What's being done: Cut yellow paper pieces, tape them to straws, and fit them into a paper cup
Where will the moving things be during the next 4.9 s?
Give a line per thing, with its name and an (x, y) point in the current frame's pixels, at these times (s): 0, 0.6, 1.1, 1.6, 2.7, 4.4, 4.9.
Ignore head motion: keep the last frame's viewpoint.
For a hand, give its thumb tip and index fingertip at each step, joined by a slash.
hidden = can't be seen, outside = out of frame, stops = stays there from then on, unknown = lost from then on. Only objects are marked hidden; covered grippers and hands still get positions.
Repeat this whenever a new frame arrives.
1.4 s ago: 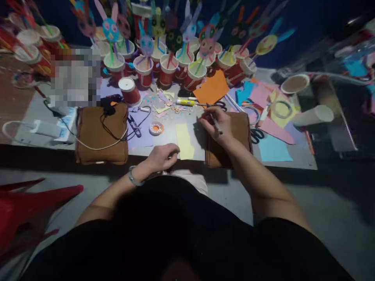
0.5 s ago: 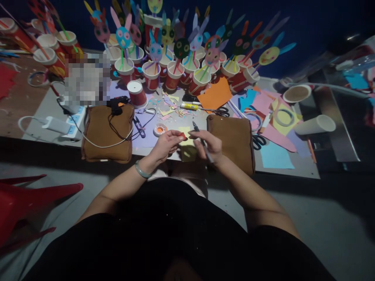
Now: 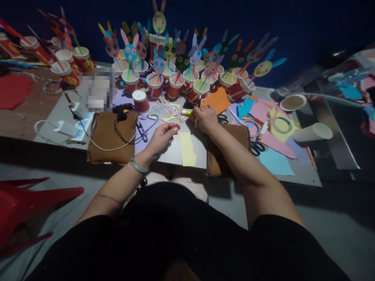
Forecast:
pale yellow paper strip: (187, 149) (187, 149) (187, 149) (187, 149) (187, 149) (187, 149) (189, 142)
black-handled scissors: (221, 119) (221, 119) (221, 119) (221, 119) (221, 119) (216, 118) (229, 111)
yellow glue stick: (187, 112) (183, 122) (182, 123) (183, 128) (180, 109) (187, 110) (187, 110)
small red glue cap: (178, 126) (174, 122) (172, 123) hidden hidden (176, 110) (176, 110)
slim pen with black tip: (196, 119) (200, 131) (202, 133) (204, 138) (185, 129) hidden hidden
left hand: (181, 127)/(178, 128) (174, 121)/(174, 122) (173, 122)/(173, 125) unknown
right hand: (190, 114)/(193, 113) (189, 127)/(193, 125) (188, 128)/(194, 126) (189, 132)/(192, 131) (190, 123)/(190, 120) (218, 120)/(219, 118) (232, 118)/(232, 114)

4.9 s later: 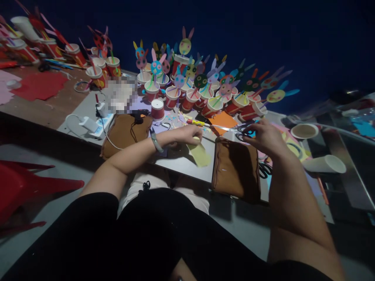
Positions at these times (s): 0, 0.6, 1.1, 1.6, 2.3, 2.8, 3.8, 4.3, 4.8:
pale yellow paper strip: (199, 153) (221, 90) (222, 90) (229, 107) (228, 109) (217, 113) (212, 117) (211, 119) (208, 121)
black-handled scissors: (241, 130) (238, 125) (214, 130) (214, 126) (214, 128) stops
left hand: (196, 144)/(199, 144) (198, 104)/(197, 99) (201, 105)/(194, 104) (210, 116)/(202, 114) (210, 118)/(202, 115) (208, 118)/(202, 115) (207, 120)/(212, 106) (205, 118)/(211, 110) (204, 118)/(207, 113)
right hand: (242, 137)/(243, 133) (225, 133)/(229, 132) (207, 142)/(211, 139) (207, 140)/(211, 140) (207, 137)/(211, 143) (206, 139)/(213, 143) stops

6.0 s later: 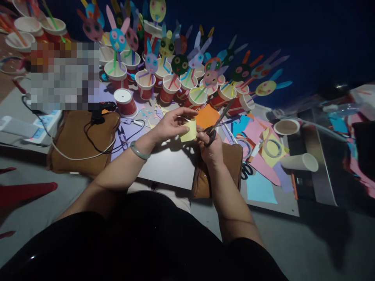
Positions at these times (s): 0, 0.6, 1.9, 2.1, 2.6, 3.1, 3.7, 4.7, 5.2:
pale yellow paper strip: (189, 131) (197, 123) (186, 100) (188, 107) (190, 113) (189, 114) (188, 114) (184, 117) (183, 117)
black-handled scissors: (215, 127) (217, 128) (186, 137) (189, 134) stops
left hand: (194, 131)/(196, 115) (192, 128)/(192, 112) (180, 105)/(177, 105) (182, 112)/(180, 113) (184, 117)/(183, 118) (183, 117)/(181, 118) (183, 117)/(181, 118) (182, 119)/(178, 121) (183, 119)/(177, 121)
right hand: (198, 132)/(201, 132) (200, 130)/(205, 134) (180, 149)/(187, 145) (184, 145)/(188, 145) (185, 142)/(189, 145) stops

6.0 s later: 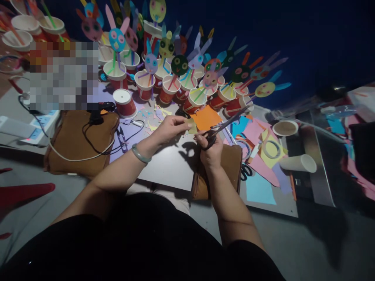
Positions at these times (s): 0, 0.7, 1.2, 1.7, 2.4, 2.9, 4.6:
pale yellow paper strip: (191, 126) (190, 140) (192, 127) (193, 135) (193, 134) (195, 131) (174, 138)
black-handled scissors: (217, 130) (215, 144) (216, 142) (218, 136) (215, 139) (218, 129) (220, 132)
left hand: (193, 125)/(190, 129) (192, 137)/(192, 133) (191, 126)/(186, 124) (194, 127)/(195, 124) (194, 123)/(192, 127) (193, 131)/(198, 130) (170, 141)/(178, 142)
right hand: (197, 135)/(200, 136) (197, 138)/(205, 142) (193, 140)/(206, 140) (198, 135)/(206, 138) (199, 135)/(203, 139) (202, 130)/(194, 134) (217, 137)/(218, 136)

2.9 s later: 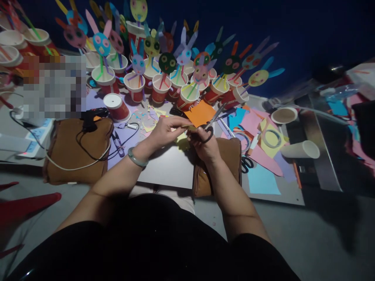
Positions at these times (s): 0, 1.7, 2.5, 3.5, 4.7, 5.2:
pale yellow paper strip: (189, 129) (167, 138) hidden hidden (146, 132) (158, 112)
black-handled scissors: (212, 124) (217, 127) (195, 131) (195, 133) (195, 126) (178, 115)
left hand: (187, 129)/(192, 127) (163, 141)/(171, 142) (118, 172)/(123, 168) (126, 152)/(130, 152) (142, 135)/(148, 135) (160, 111)/(159, 115)
right hand: (196, 127)/(190, 132) (214, 132)/(214, 131) (194, 137)/(198, 139) (192, 138)/(197, 141) (191, 129)/(195, 134) (166, 119)/(171, 119)

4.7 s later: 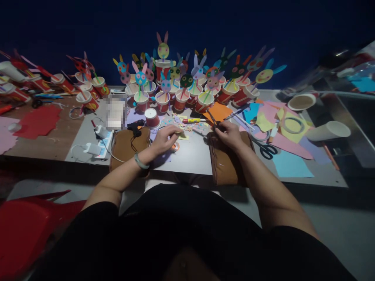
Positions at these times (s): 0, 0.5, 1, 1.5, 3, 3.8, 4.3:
pale yellow paper strip: (180, 132) (186, 117) (189, 123) stops
black-handled scissors: (215, 124) (202, 117) (198, 121) (198, 123) (205, 115) (203, 115) (201, 118)
left hand: (178, 134)/(181, 134) (187, 116)/(186, 119) (190, 122)/(188, 126) (191, 123)/(185, 128) (186, 122)/(186, 122) stops
right hand: (212, 127)/(216, 131) (193, 121)/(195, 121) (190, 125)/(195, 127) (190, 124)/(196, 126) (193, 121)/(191, 126) (191, 123)/(194, 125) (190, 125)/(194, 125)

